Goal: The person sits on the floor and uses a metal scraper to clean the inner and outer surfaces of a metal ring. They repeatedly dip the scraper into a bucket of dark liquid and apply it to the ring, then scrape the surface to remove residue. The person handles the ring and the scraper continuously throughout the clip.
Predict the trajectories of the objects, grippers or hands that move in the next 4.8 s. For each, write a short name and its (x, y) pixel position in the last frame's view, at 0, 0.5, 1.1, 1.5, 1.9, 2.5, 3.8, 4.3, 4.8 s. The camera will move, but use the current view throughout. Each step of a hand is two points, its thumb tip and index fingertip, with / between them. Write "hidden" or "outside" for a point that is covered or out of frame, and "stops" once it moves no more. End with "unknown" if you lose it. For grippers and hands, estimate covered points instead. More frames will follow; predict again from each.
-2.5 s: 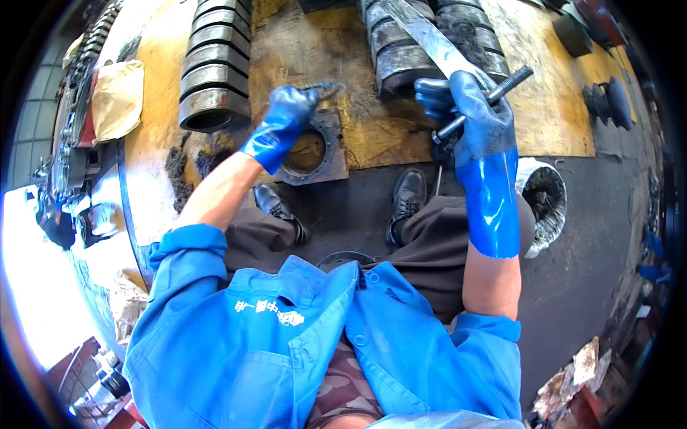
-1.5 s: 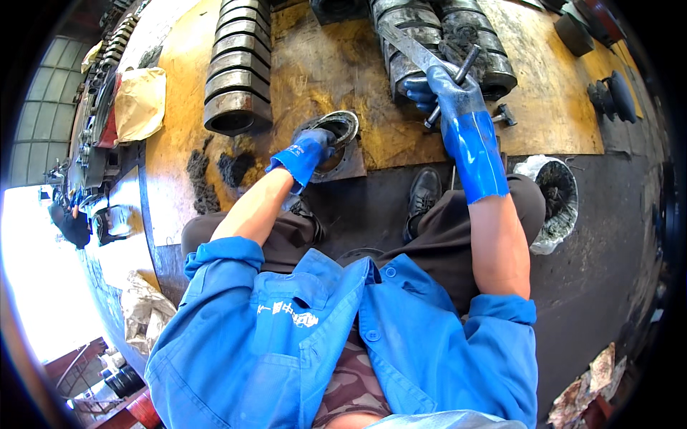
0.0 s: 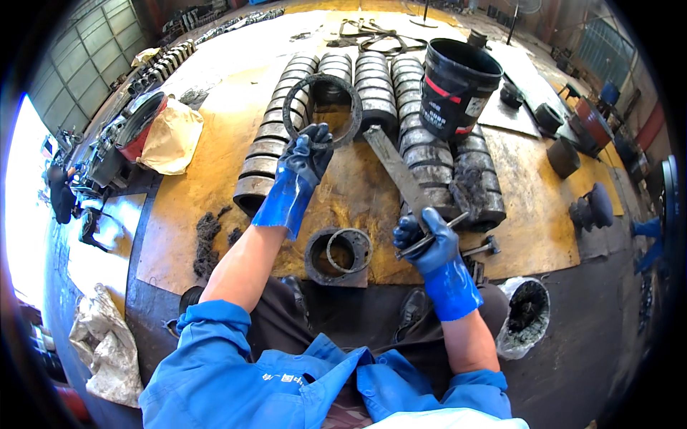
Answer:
thick dark metal ring: (322, 112) (328, 117) (354, 136) (361, 156) (356, 169) (345, 175) (342, 137) (336, 124) (289, 102)
flat metal scraper with bolt: (401, 180) (393, 182) (416, 180) (420, 188) (410, 191) (374, 200) (437, 171) (395, 177) (374, 175)
left hand: (305, 138)/(314, 127) (308, 140)/(317, 130) (331, 150)/(341, 147) (341, 162)/(347, 163) (344, 174)/(347, 173) (338, 177)/(334, 180) (315, 146)/(325, 144) (308, 141)/(319, 134) (275, 131)/(280, 120)
right hand: (432, 210)/(415, 212) (419, 206)/(403, 203) (440, 204)/(425, 205) (444, 208)/(428, 210) (429, 208)/(417, 211) (393, 223)/(384, 219) (462, 201)/(449, 205) (422, 211)/(412, 205) (418, 212)/(398, 210)

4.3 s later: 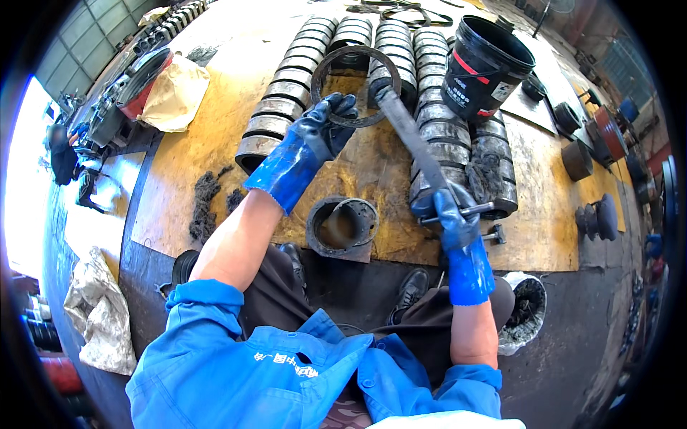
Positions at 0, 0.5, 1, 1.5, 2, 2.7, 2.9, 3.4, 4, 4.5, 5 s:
thick dark metal ring: (355, 86) (304, 58) (313, 60) (304, 61) (323, 78) (339, 145) (349, 132) (329, 128) (332, 129) (347, 124) (343, 91)
flat metal scraper with bolt: (416, 150) (395, 146) (386, 144) (393, 141) (399, 152) (426, 157) (491, 150) (536, 329) (488, 342) (484, 285) (448, 148)
left hand: (323, 102)/(336, 95) (286, 88)/(292, 77) (293, 92)/(298, 79) (291, 94)/(297, 81) (290, 102)/(303, 92) (306, 137)/(319, 141) (319, 133)/(330, 135) (309, 140)/(318, 138) (311, 143)/(320, 138) (307, 148)/(316, 139) (312, 106)/(324, 99)
right hand: (443, 191)/(431, 183) (439, 192)/(417, 187) (428, 189)/(406, 186) (436, 195)/(408, 188) (442, 191)/(411, 194) (463, 192)/(440, 197) (515, 191)/(498, 194) (529, 339)/(531, 332) (470, 364)/(480, 352) (506, 356)/(511, 349) (471, 199)/(455, 189)

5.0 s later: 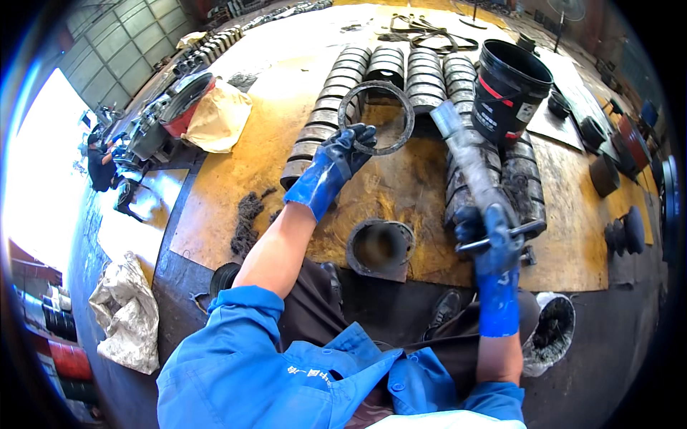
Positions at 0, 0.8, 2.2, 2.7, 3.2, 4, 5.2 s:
thick dark metal ring: (376, 118) (398, 173) (445, 154) (414, 152) (380, 126) (377, 203) (381, 201)
flat metal scraper with bolt: (468, 164) (413, 181) (451, 174) (438, 178) (461, 195) (411, 214) (425, 208)
left hand: (350, 131)/(360, 126) (381, 174)/(383, 171) (384, 160)/(402, 185) (383, 156)/(407, 178) (358, 139)/(373, 147) (366, 196)/(356, 201) (370, 198)/(359, 200)
right hand: (490, 209)/(477, 202) (439, 209)/(433, 196) (466, 201)/(455, 194) (459, 207)/(446, 200) (470, 223)/(467, 212) (445, 247)/(430, 228) (446, 235)/(445, 216)

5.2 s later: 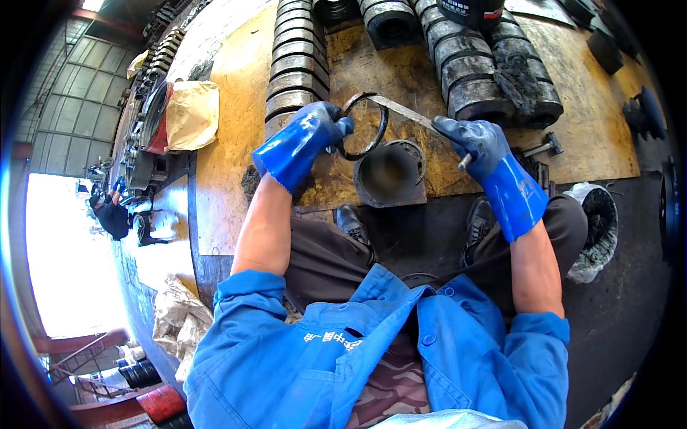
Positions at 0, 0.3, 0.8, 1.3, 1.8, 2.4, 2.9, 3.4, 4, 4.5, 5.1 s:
thick dark metal ring: (362, 125) (358, 111) (352, 82) (344, 56) (328, 39) (310, 43) (306, 56) (314, 61) (321, 58) (324, 49) (303, 42)
flat metal scraper with bolt: (413, 117) (422, 109) (424, 106) (413, 106) (400, 102) (544, 26) (600, 261) (576, 271) (594, 285) (588, 299) (409, 67)
left hand: (348, 126)/(339, 133) (344, 114)/(336, 122) (339, 92)/(335, 96) (332, 77)/(336, 77) (313, 67)/(322, 59) (318, 76)/(317, 65) (316, 88)/(314, 75) (302, 110)/(302, 100) (318, 112)/(320, 103) (332, 74)/(337, 66) (301, 73)/(313, 60)
right hand: (450, 143)/(441, 120) (455, 131)/(442, 116) (446, 131)/(439, 122) (438, 130)/(429, 135) (436, 129)/(420, 134) (576, 90)/(556, 69) (594, 275)/(592, 268) (569, 293)/(573, 283) (587, 299)/(586, 291) (583, 317)/(583, 306) (458, 83)/(432, 90)

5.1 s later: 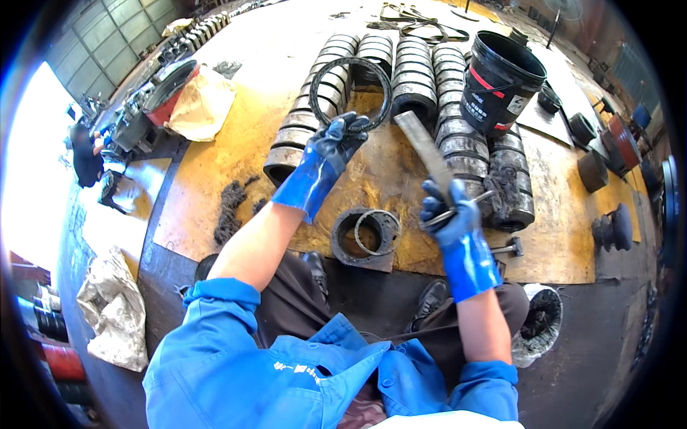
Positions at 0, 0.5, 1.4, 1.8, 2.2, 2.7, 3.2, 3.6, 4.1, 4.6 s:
thick dark metal ring: (350, 95) (385, 154) (365, 168) (368, 170) (369, 133) (367, 111) (377, 119) (369, 137) (347, 119) (347, 133)
flat metal scraper with bolt: (426, 156) (435, 157) (412, 184) (419, 186) (413, 187) (393, 181) (421, 175) (430, 176) (468, 146) (571, 291)
left hand: (335, 121)/(349, 115) (365, 161)/(364, 162) (352, 169)/(347, 175) (354, 171)/(350, 177) (354, 146)/(356, 146) (356, 135)/(360, 127) (359, 137)/(365, 130) (350, 149)/(353, 147) (337, 131)/(342, 133) (329, 141)/(337, 142)
right hand: (460, 181)/(436, 180) (455, 177)/(438, 177) (437, 211)/(432, 194) (437, 210)/(432, 194) (428, 205)/(421, 207) (414, 205)/(401, 207) (443, 196)/(432, 196) (446, 192)/(435, 193) (491, 183)/(478, 176) (572, 307)/(566, 295)

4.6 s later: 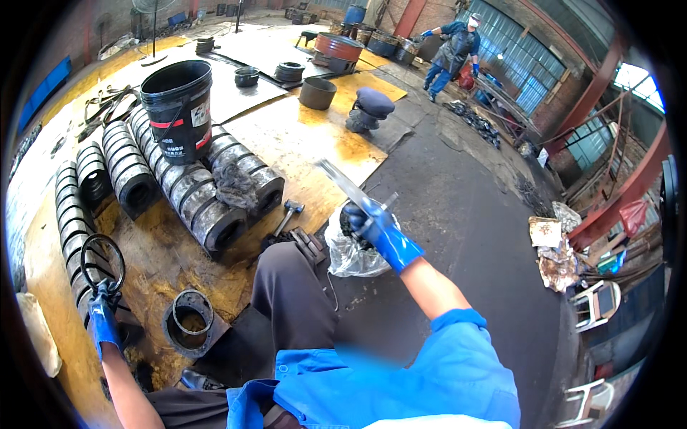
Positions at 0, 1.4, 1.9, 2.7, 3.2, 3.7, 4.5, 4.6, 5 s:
thick dark metal ring: (102, 265) (107, 250) (122, 243) (124, 243) (134, 237) (130, 232) (124, 242) (117, 255) (100, 238)
flat metal scraper with bolt: (349, 189) (408, 219) (158, 212) (158, 245) (150, 233) (151, 246) stops
left hand: (98, 284)/(104, 279) (127, 308)/(118, 271) (122, 267)/(126, 262) (125, 267)/(131, 261) (143, 272)/(140, 264) (109, 243)/(103, 223) (132, 216)/(113, 224) (119, 232)/(113, 230) (84, 243)/(86, 242)
right hand: (363, 196)/(350, 195) (409, 234)/(411, 224) (178, 219)/(173, 217) (182, 236)/(180, 246) (176, 237)/(168, 239) (161, 244)/(153, 244) (162, 247)/(154, 248) (159, 253)/(151, 254) (170, 259)/(156, 244)

